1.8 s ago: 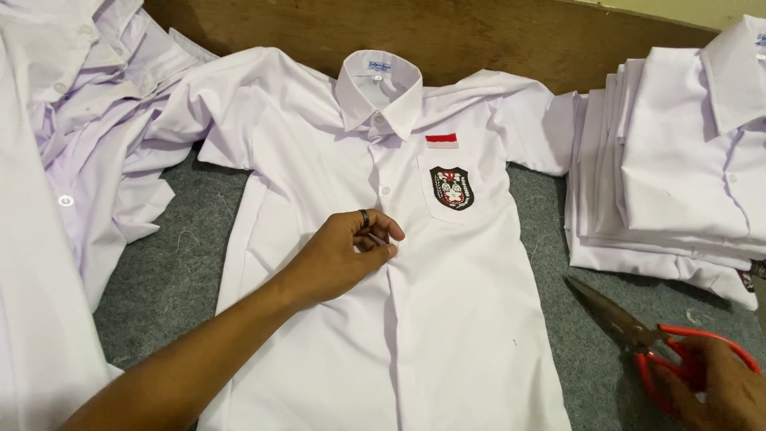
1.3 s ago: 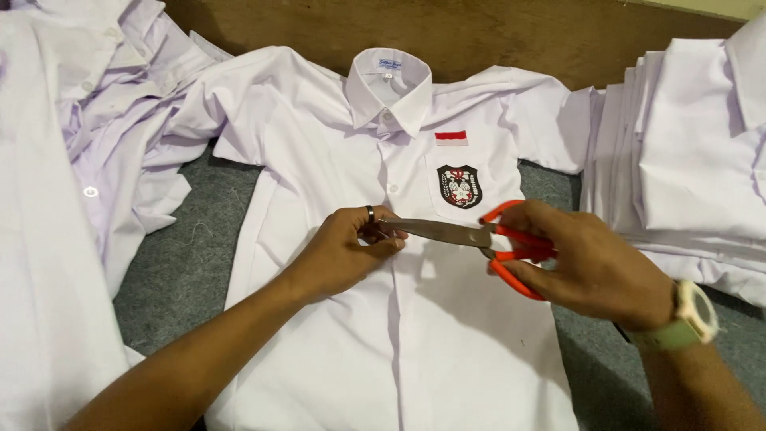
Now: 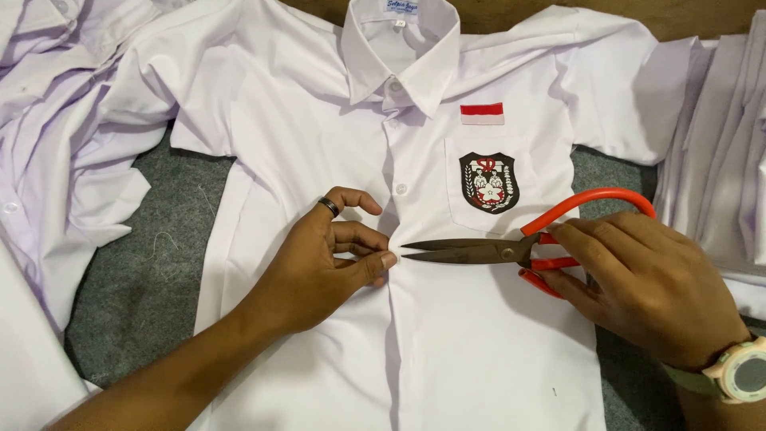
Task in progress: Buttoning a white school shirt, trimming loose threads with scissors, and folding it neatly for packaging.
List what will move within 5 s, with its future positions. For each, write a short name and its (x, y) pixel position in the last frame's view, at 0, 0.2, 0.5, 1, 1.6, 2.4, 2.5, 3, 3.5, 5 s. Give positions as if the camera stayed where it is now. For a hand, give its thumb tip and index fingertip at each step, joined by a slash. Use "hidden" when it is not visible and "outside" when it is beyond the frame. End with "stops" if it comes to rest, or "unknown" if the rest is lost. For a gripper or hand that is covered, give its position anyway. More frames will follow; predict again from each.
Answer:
red-handled scissors: (522, 251) (520, 253) (520, 253) (520, 250) (522, 252) (518, 255) (519, 255) (519, 254) (512, 253) (504, 263)
right hand: (547, 264)/(561, 229) (543, 264)/(559, 231) (536, 265)/(558, 232) (542, 261)/(557, 231) (544, 267)/(563, 235) (543, 273)/(558, 232) (540, 274)/(558, 235) (550, 259)/(562, 237) (534, 268)/(549, 234) (525, 283)/(543, 251)

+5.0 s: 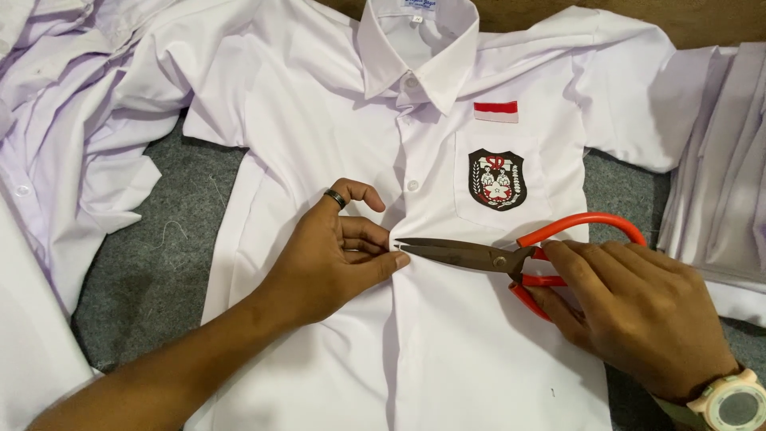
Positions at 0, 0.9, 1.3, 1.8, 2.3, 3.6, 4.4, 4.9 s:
red-handled scissors: (513, 262) (509, 277) (507, 274) (506, 275) (507, 276) (501, 275) stops
left hand: (403, 258)/(379, 216) (402, 261)/(372, 208) (402, 254)/(377, 214) (404, 256)/(404, 237) (406, 256)/(402, 238) (407, 259)/(405, 240) stops
right hand: (533, 283)/(554, 251) (534, 295)/(549, 266) (526, 293)/(549, 266) (530, 293)/(547, 259) (530, 294)/(544, 262) (519, 292)/(540, 263) stops

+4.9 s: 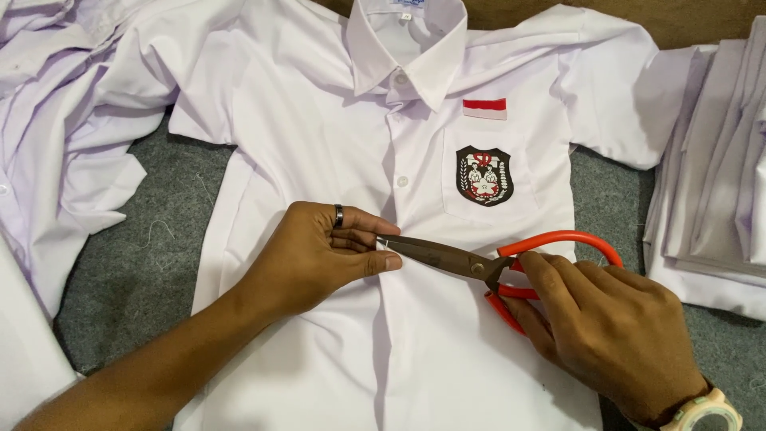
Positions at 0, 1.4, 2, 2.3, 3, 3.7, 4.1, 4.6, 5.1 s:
red-handled scissors: (490, 271) (496, 271) (513, 274) (511, 273) (499, 270) (495, 274) (491, 275) (487, 275) (483, 274)
left hand: (399, 264)/(401, 234) (399, 268)/(402, 233) (396, 262)/(399, 251) (390, 247)/(392, 246) (393, 251)/(396, 254) (393, 254)/(397, 257) stops
right hand: (512, 286)/(524, 255) (521, 282)/(534, 253) (539, 298)/(537, 257) (538, 294)/(537, 256) (524, 296)/(526, 255) (513, 294)/(533, 264) (513, 295)/(531, 268) (507, 298)/(523, 265) (500, 297)/(526, 268)

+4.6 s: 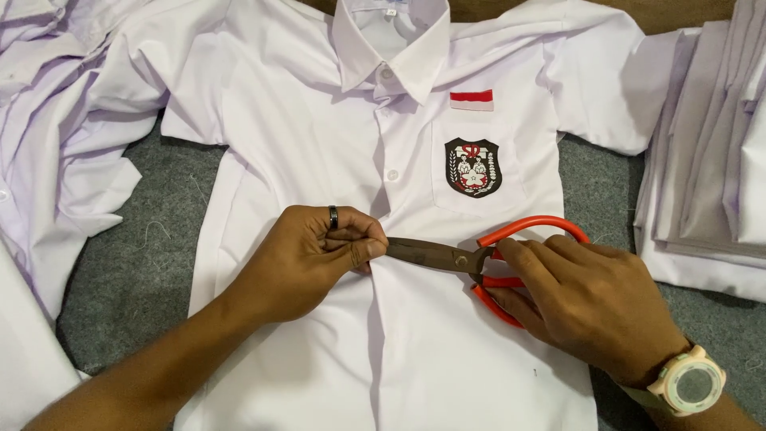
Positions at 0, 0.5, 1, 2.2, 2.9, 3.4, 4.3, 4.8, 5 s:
red-handled scissors: (474, 262) (470, 262) (474, 262) (595, 231) (624, 271) stops
white school shirt with badge: (390, 227) (391, 227) (391, 228) (385, 241) (388, 250) (385, 246) (397, 248) (387, 253) (389, 252)
left hand: (383, 244)/(384, 250) (385, 245)/(389, 248) (381, 237)/(383, 237) (375, 252)/(372, 212) (386, 257)/(381, 203) (385, 251)/(388, 240) (394, 276)/(398, 243) (393, 260)/(403, 244) (392, 260)/(401, 245)
right hand: (496, 285)/(510, 252) (488, 284)/(513, 255) (493, 286)/(510, 248) (587, 266)/(649, 265) (451, 288)/(460, 263) (401, 267)/(399, 255) (430, 236)/(426, 245) (415, 247)/(414, 250) (421, 252)/(416, 250)

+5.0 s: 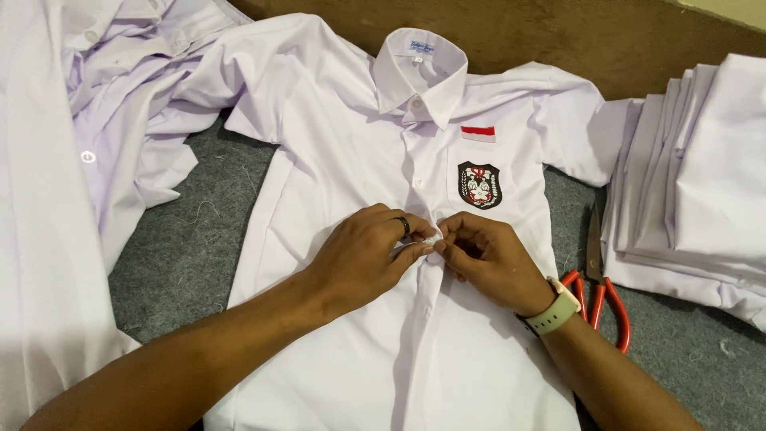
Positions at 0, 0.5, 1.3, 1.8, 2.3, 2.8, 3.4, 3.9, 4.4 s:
white school shirt with badge: (415, 243) (421, 237) (423, 231) stops
left hand: (422, 245)/(428, 235) (433, 243)/(423, 245) (416, 248)/(426, 245) (417, 245)/(426, 242) (423, 239)/(427, 239) (428, 239)/(425, 240) (418, 248)/(420, 243) (422, 245)/(422, 250) (426, 245)/(423, 251)
right hand: (439, 246)/(435, 245) (441, 244)/(440, 254) (438, 256)/(446, 259) (434, 250)/(440, 243) (440, 250)/(443, 242) (440, 252)/(443, 243) (433, 257)/(438, 235) (424, 259)/(432, 239) (431, 254)/(438, 242)

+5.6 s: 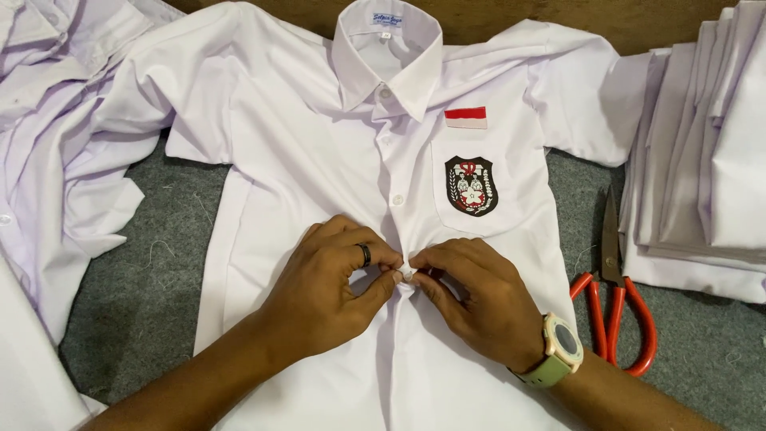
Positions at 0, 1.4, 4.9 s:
white school shirt with badge: (396, 247) (398, 264) (392, 270)
left hand: (393, 277)/(401, 271) (404, 316)/(409, 296) outside
right hand: (412, 280)/(415, 260) (456, 246)/(439, 227) (378, 96)/(374, 40)

